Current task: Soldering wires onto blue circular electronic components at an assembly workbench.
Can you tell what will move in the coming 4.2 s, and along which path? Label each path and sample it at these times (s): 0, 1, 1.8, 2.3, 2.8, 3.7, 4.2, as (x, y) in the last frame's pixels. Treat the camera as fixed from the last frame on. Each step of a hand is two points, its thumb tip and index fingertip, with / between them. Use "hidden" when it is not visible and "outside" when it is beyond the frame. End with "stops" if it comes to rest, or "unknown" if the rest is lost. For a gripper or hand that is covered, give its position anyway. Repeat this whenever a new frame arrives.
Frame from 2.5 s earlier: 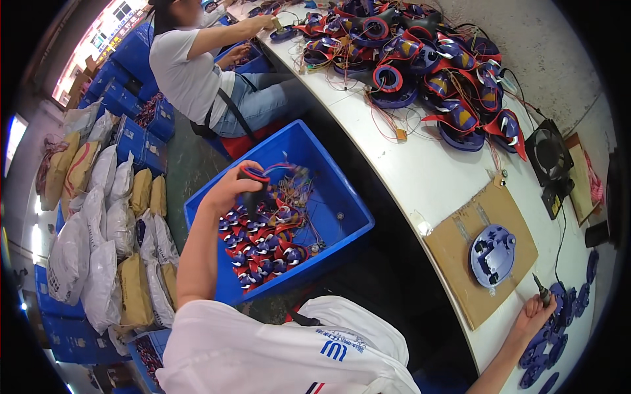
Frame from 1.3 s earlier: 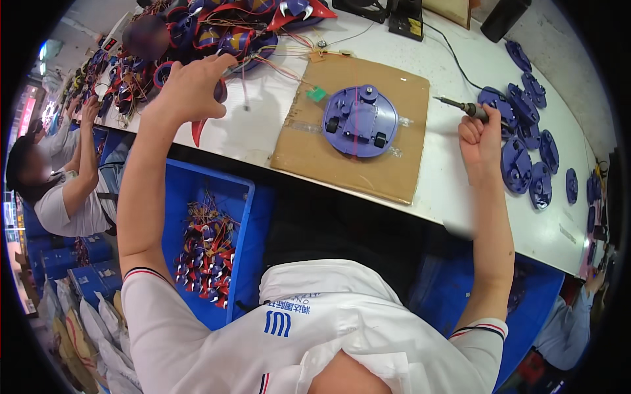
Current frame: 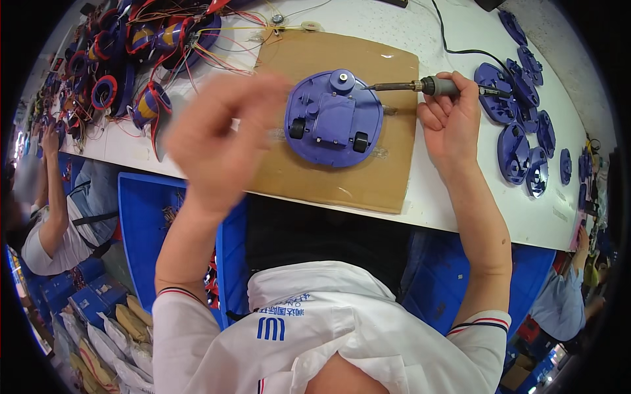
soldering iron with gray grip: (436, 87) (426, 89) (425, 89) (432, 88) (440, 89) (453, 86) (456, 87)
purple and red toy shell with wires: (151, 106) (151, 106) (151, 106) (151, 106) (151, 106) (178, 150) (168, 122)
left hand: (280, 117)/(284, 100) (326, 112)/(326, 117) (326, 110)/(326, 114) (327, 109)/(327, 112) (322, 98)/(320, 92) (206, 158)/(173, 131) (190, 142)/(165, 102)
right hand: (453, 74)/(438, 74) (445, 76)/(430, 80) (444, 74)/(427, 79) (450, 75)/(436, 78) (458, 77)/(444, 78) (467, 78)/(456, 75) (471, 79)/(460, 78)

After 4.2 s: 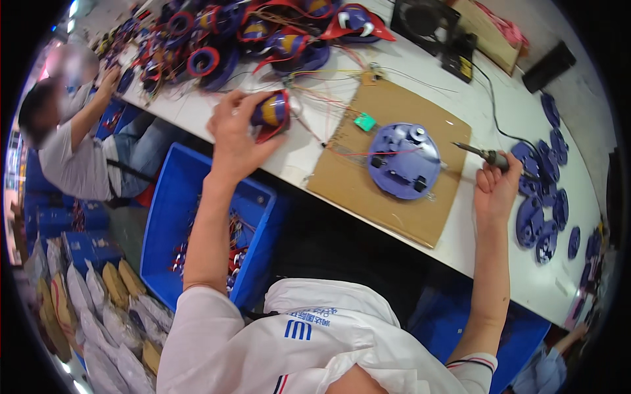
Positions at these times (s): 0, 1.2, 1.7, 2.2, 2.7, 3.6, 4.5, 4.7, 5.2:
soldering iron with gray grip: (496, 159) (464, 164) (458, 167) (457, 167) (459, 167) (459, 166) (472, 162) (475, 162) (501, 159)
purple and red toy shell with wires: (270, 111) (245, 100) stops
left hand: (274, 138)/(268, 95) (363, 165)/(365, 161) (369, 181)/(369, 189) (371, 181)/(371, 190) (372, 180)/(373, 188) (372, 181)/(373, 187) (372, 180)/(374, 188) (372, 182)/(373, 186) (413, 182)/(419, 135)
right hand: (508, 154)/(500, 152) (487, 152)/(474, 154) (479, 155)/(466, 157) stops

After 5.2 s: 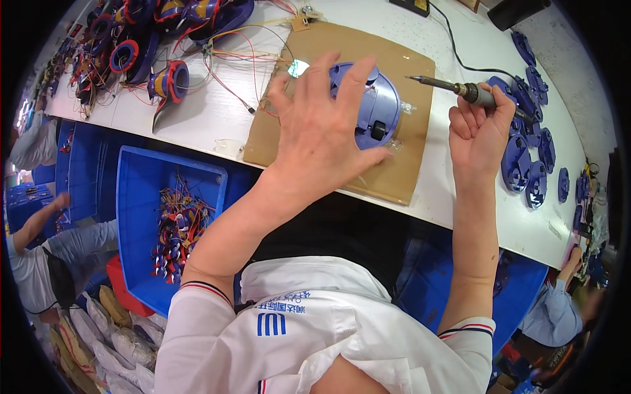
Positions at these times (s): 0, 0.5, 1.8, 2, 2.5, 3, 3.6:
soldering iron with gray grip: (477, 95) (476, 96) (466, 100) (467, 101) (464, 103) (459, 102) (457, 103)
blue round wheeled toy base: (367, 106) (276, 64) outside hidden hidden hidden hidden
purple and red toy shell with wires: (169, 84) (169, 84) outside hidden outside hidden hidden
left hand: (371, 131)/(368, 73) (269, 78)/(227, 44) outside unknown
right hand: (494, 91)/(480, 86) (495, 90)/(483, 86) (484, 95)/(475, 94) (483, 96)/(475, 95) (480, 97)/(472, 96) (474, 92)/(464, 92) (476, 94)/(467, 97)

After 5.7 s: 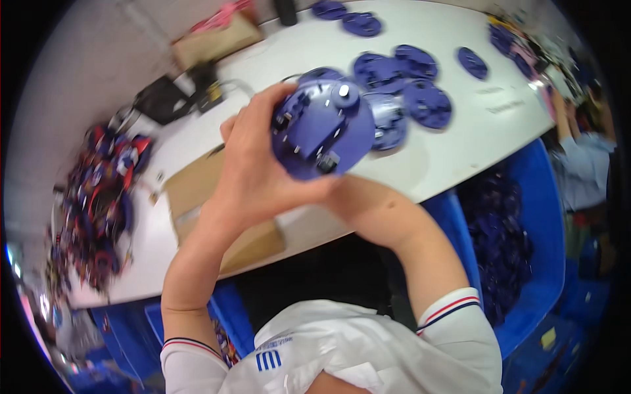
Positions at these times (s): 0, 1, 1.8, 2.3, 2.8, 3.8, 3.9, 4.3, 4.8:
soldering iron with gray grip: hidden (271, 118) (259, 123) (257, 127) (259, 124) (246, 125) (264, 113) (259, 119) (244, 137)
blue round wheeled toy base: (322, 128) (213, 231) (207, 230) (209, 231) (210, 227) (202, 229) (213, 219) (210, 224) (214, 225)
left hand: (324, 166)/(301, 89) (236, 255)/(184, 209) (224, 253)/(181, 212) (236, 247)/(197, 212) (236, 247)/(198, 212) (228, 252)/(187, 214) (233, 251)/(191, 209) (224, 248)/(201, 191) (234, 258)/(188, 211)
right hand: (273, 121)/(251, 118) (276, 103)/(273, 113) (270, 110)/(266, 121) (266, 113)/(262, 124) (265, 113)/(261, 124) (257, 114)/(255, 124) (268, 106)/(268, 116) (267, 105)/(264, 112) (246, 128)/(244, 133)

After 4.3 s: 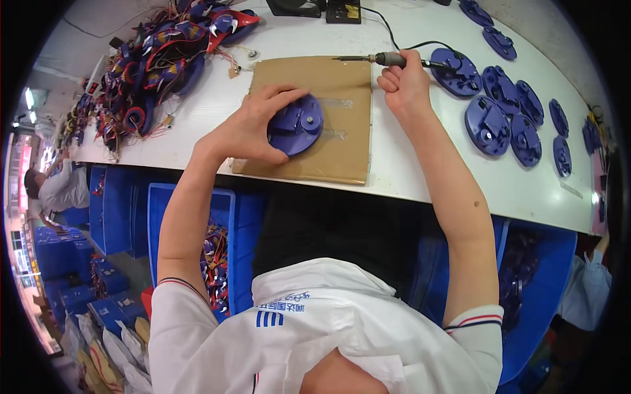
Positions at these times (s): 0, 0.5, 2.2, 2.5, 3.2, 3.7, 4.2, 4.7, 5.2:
soldering iron with gray grip: (390, 59) (365, 66) (393, 65) (401, 65) (437, 55) (435, 53) (413, 60) (400, 61) (404, 58)
blue round wheeled toy base: (292, 123) (293, 127) (304, 115) stops
purple and red toy shell with wires: hidden hidden hidden hidden hidden (207, 261) (170, 272) (85, 178) (158, 82)
left hand: (293, 154)/(303, 86) (295, 169)/(270, 101) (318, 144)/(276, 84) (312, 159)/(283, 92) (194, 240)/(191, 240) (211, 259)/(199, 266) (161, 267)/(159, 261) (85, 175)/(80, 150) (175, 92)/(167, 67)
right hand: (405, 52)/(399, 57) (372, 59)/(367, 63) (403, 56)/(392, 59) (409, 56)/(400, 60) (439, 53)/(444, 61) (438, 50)/(434, 57) (422, 52)/(420, 62) (410, 52)/(405, 59) (413, 50)/(405, 54)

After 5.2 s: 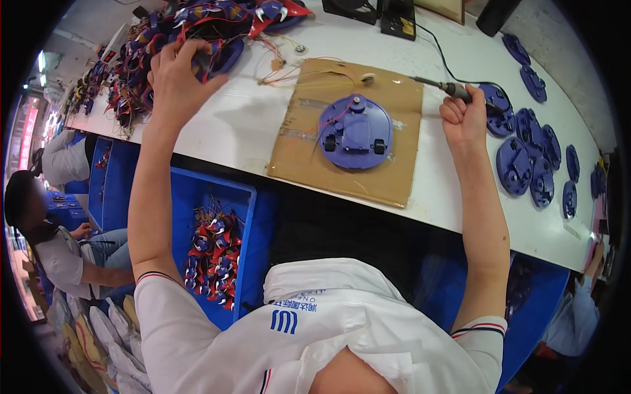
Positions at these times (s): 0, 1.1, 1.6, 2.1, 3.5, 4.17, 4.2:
soldering iron with gray grip: (456, 91) (442, 101) (433, 110) (432, 109) hidden (433, 109) (433, 108)
purple and red toy shell with wires: (200, 61) hidden (209, 96) stops
left hand: (215, 76)/(211, 46) (229, 92)/(248, 97) (343, 126)/(347, 120) (338, 119)/(347, 105) (351, 125)/(351, 120) stops
right hand: (466, 85)/(459, 87) (457, 92)/(443, 93) (447, 98)/(435, 102) (447, 98)/(434, 103) unknown

